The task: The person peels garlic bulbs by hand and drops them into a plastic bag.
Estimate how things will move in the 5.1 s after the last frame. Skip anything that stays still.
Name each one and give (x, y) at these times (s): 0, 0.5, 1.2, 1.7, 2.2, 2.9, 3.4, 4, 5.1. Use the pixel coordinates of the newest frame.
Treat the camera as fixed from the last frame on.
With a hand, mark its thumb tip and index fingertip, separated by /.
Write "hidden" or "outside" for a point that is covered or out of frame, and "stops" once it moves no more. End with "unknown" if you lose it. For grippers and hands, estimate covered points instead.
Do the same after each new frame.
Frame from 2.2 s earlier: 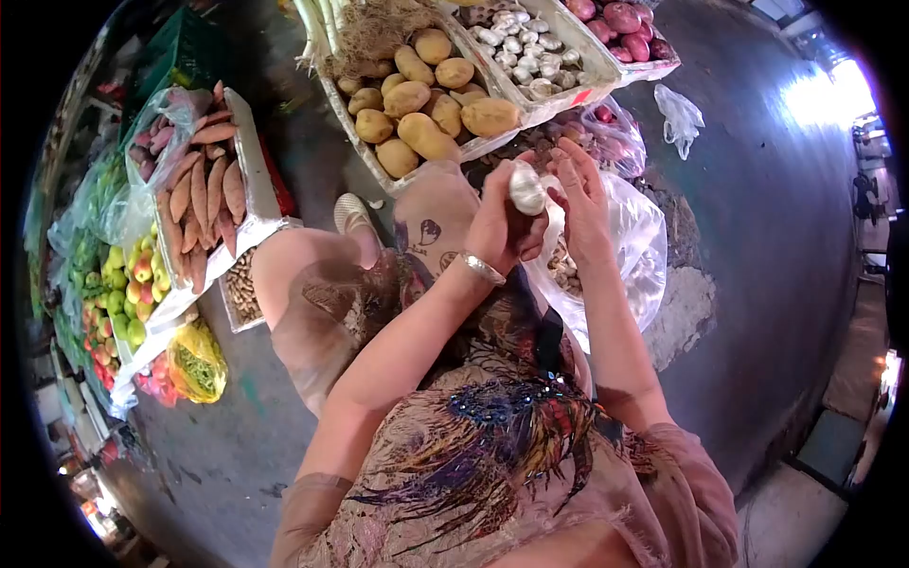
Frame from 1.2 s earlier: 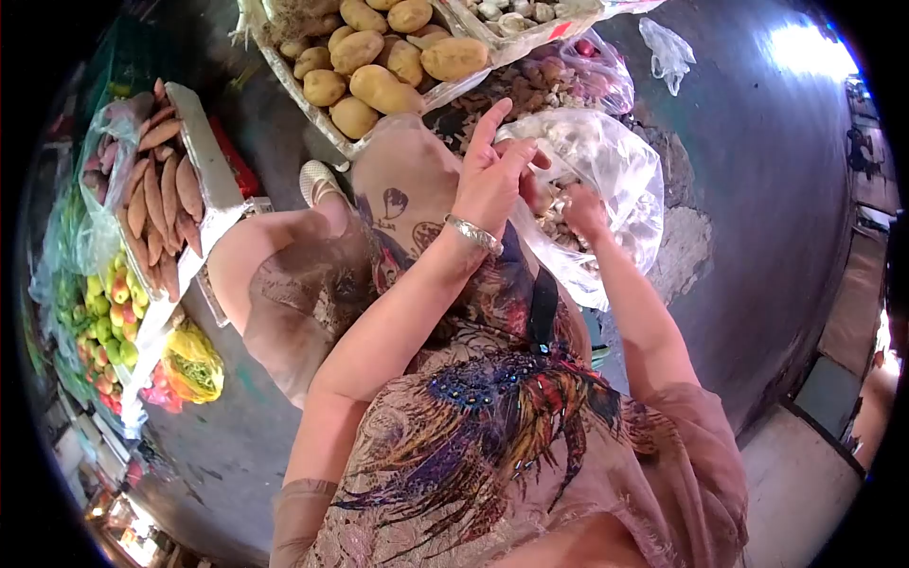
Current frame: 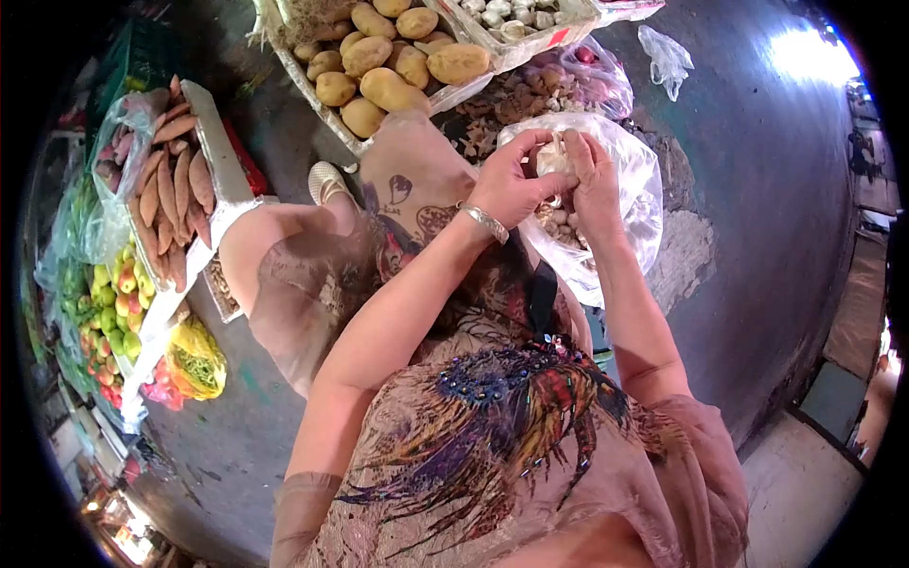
garlic bulb with thin stem: (554, 159) (535, 133) (519, 129) (527, 128) (529, 130) (530, 133) (532, 133) (533, 135) (525, 135)
left hand: (575, 176)/(561, 137) (517, 106)/(543, 144) (502, 108)/(524, 126) (512, 110)/(532, 124) (514, 114)/(534, 124) (516, 117)/(535, 127) (517, 115)/(535, 128) (517, 115)/(534, 129) (528, 135)/(524, 115)
right hand: (575, 132)/(557, 141) (527, 147)/(536, 110) (553, 177)/(558, 172) (539, 211)/(562, 181) (567, 207)/(560, 198) (581, 192)/(560, 192) (582, 190)/(566, 186) (579, 189)/(565, 190) (549, 124)/(550, 119)

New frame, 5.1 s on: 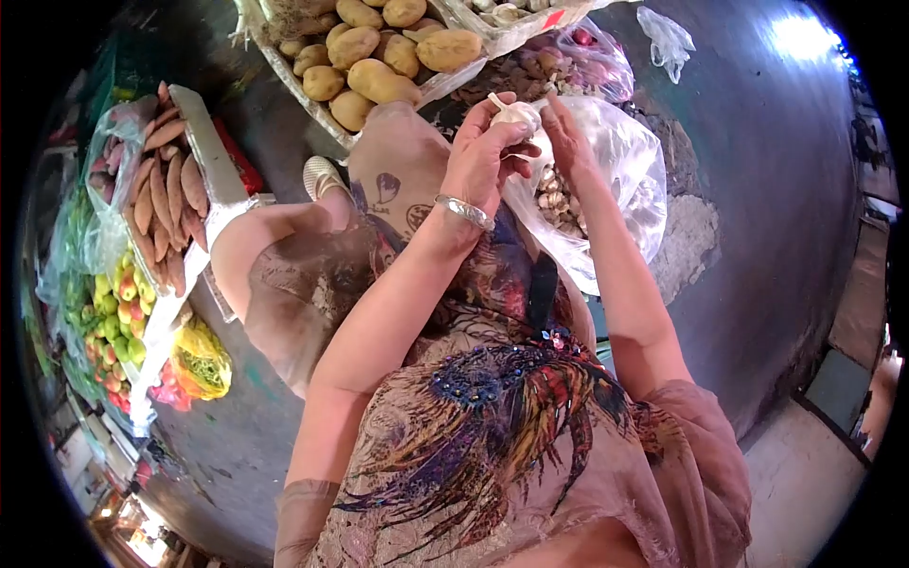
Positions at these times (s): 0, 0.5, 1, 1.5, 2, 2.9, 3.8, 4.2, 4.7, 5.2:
garlic bulb with thin stem: (517, 124) (541, 123) (533, 126) (535, 119) (535, 123) (549, 131) hidden hidden hidden hidden
large garlic bulb with loose skin: hidden hidden hidden hidden hidden hidden hidden hidden (578, 211) (537, 141)
left hand: (520, 123)/(516, 102) (514, 104)/(547, 130) (545, 141)/(531, 101) (505, 108)/(529, 126) (507, 106)/(534, 102) (537, 153)/(512, 93) (541, 150)/(546, 124) (546, 149)/(551, 126) (544, 149)/(548, 128) (559, 166)/(550, 113)
right hand: (544, 110)/(546, 104) (527, 147)/(534, 98) (580, 105)/(550, 99) (523, 143)/(534, 103) (530, 120)/(520, 127) (558, 111)/(539, 115) (608, 210)/(617, 200) (618, 208)/(621, 194) (592, 203)/(590, 199) (562, 147)/(564, 132)

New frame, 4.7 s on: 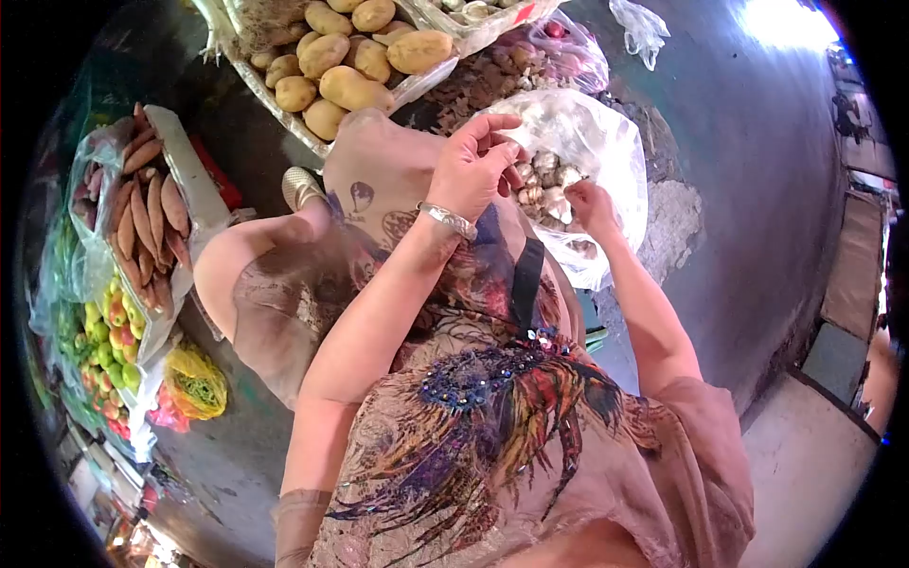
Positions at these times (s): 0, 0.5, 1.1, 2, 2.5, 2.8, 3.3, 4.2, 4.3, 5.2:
large garlic bulb with loose skin: (558, 204) (510, 138) (503, 131) (505, 128) (519, 144) (528, 150) (541, 173) (507, 125) (512, 129) (509, 135)
left hand: (517, 146)/(520, 125) (533, 163)/(521, 109) (505, 130)/(509, 116) (520, 147)/(507, 103) (532, 167)/(507, 106) (535, 176)/(516, 111) (528, 203)/(532, 121) (520, 152)/(510, 103) (527, 148)/(509, 100) (527, 158)/(509, 104)
right hand: (572, 196)/(570, 192) (536, 142)/(538, 127) (520, 145)/(522, 111) (526, 107)/(512, 102) (534, 123)/(515, 122) (543, 110)/(533, 111) (536, 149)/(532, 153) (543, 154)/(528, 101) (532, 155)/(519, 111) (532, 123)/(521, 111)

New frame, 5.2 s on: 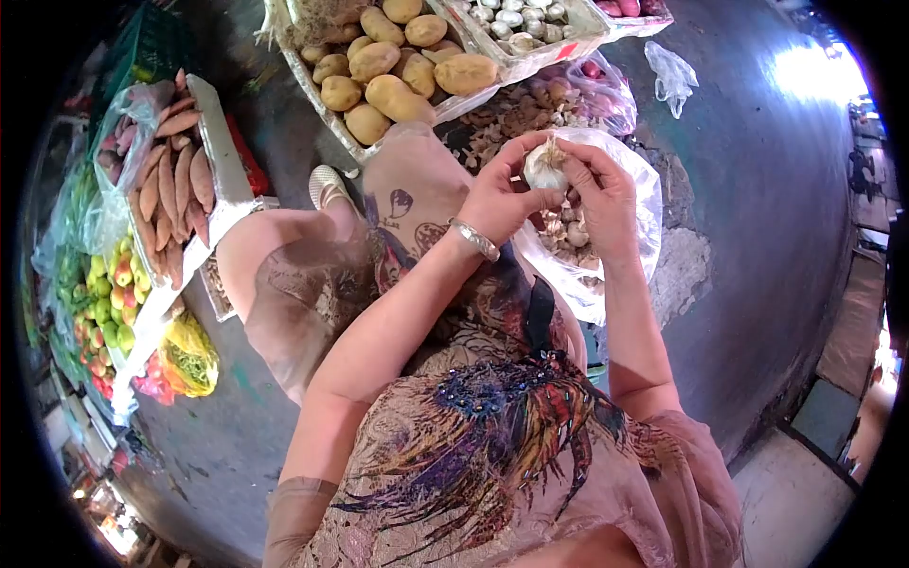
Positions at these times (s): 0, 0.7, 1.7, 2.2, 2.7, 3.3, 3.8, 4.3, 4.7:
large garlic bulb with loose skin: (547, 168) (528, 154) (561, 165) (557, 164) (556, 162) (561, 161) stops
left hand: (562, 191)/(551, 139) (552, 171)/(527, 126) (550, 166)/(545, 164) (543, 166)/(537, 166) (537, 171)/(536, 167) (543, 169)/(541, 166) (540, 173)/(541, 167) (543, 175)/(541, 170) (538, 165)/(542, 156)
right hand: (569, 159)/(560, 147) (568, 160)/(559, 138) (584, 151)/(556, 155) (578, 146)/(544, 158) (582, 143)/(555, 153) (582, 142)/(552, 151) (583, 148)/(549, 151) stops

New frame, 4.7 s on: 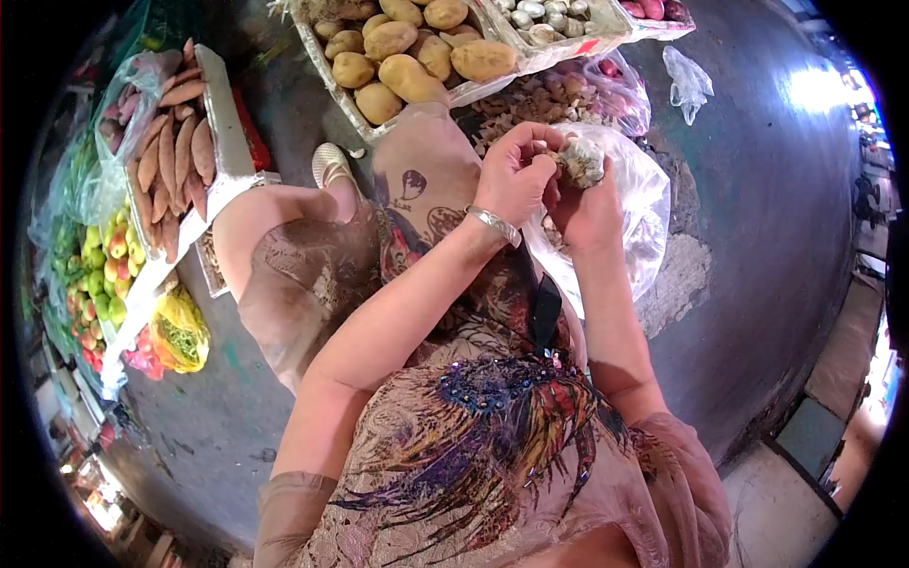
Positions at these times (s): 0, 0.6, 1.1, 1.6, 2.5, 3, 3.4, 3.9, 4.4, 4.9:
large garlic bulb with loose skin: (579, 163) (582, 157) (578, 156) (607, 167) (583, 168) (585, 173) (579, 180) hidden hidden hidden
right hand: (599, 150)/(572, 143) (603, 140)/(580, 128) (598, 139)/(575, 127) (627, 149)/(602, 135) (611, 149)/(569, 164) (605, 150)/(568, 169) (596, 158)/(562, 173) (578, 222)/(577, 213) (635, 200)/(645, 188) (591, 225)/(593, 202)

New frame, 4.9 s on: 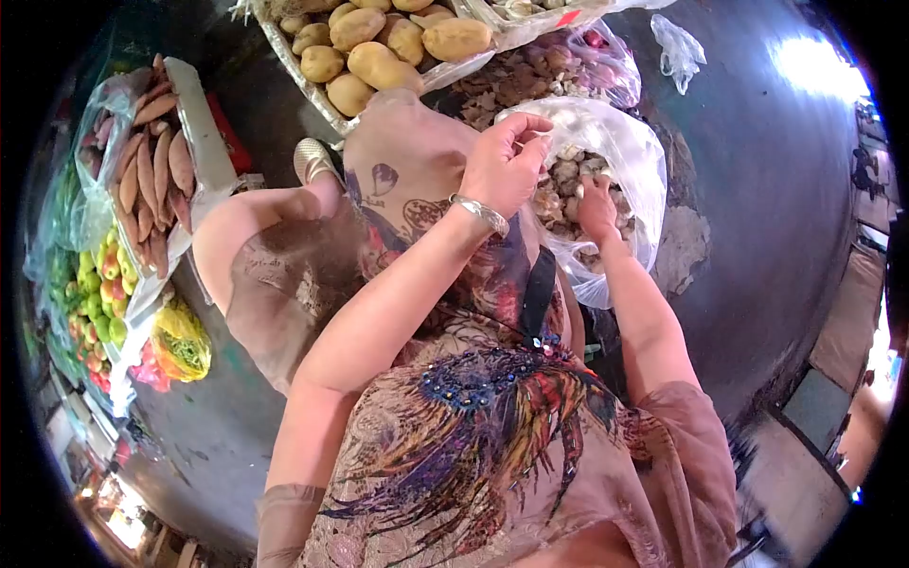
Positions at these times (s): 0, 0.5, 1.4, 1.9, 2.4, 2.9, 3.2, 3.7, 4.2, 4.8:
greyish garlic bulb with stem: hidden (577, 168) (552, 154) (552, 156) (547, 144) (555, 152) (546, 148) (555, 157) (531, 131) (521, 130)
left hand: (549, 140)/(551, 133) (555, 165)/(552, 135) (557, 184)/(560, 131) (559, 192)/(553, 118) (549, 172)/(544, 119) (558, 184)/(544, 117) (559, 180)/(545, 114) (558, 191)/(559, 117) (550, 163)/(533, 94) (514, 115)/(526, 90)
right hand: (583, 203)/(584, 179) (592, 173)/(584, 160) (562, 152)/(557, 138) (575, 136)/(561, 138) (560, 130)/(546, 121) (557, 134)/(546, 125) (567, 121)/(558, 137) (559, 125)/(553, 132) (575, 122)/(560, 110) (566, 139)/(569, 110)

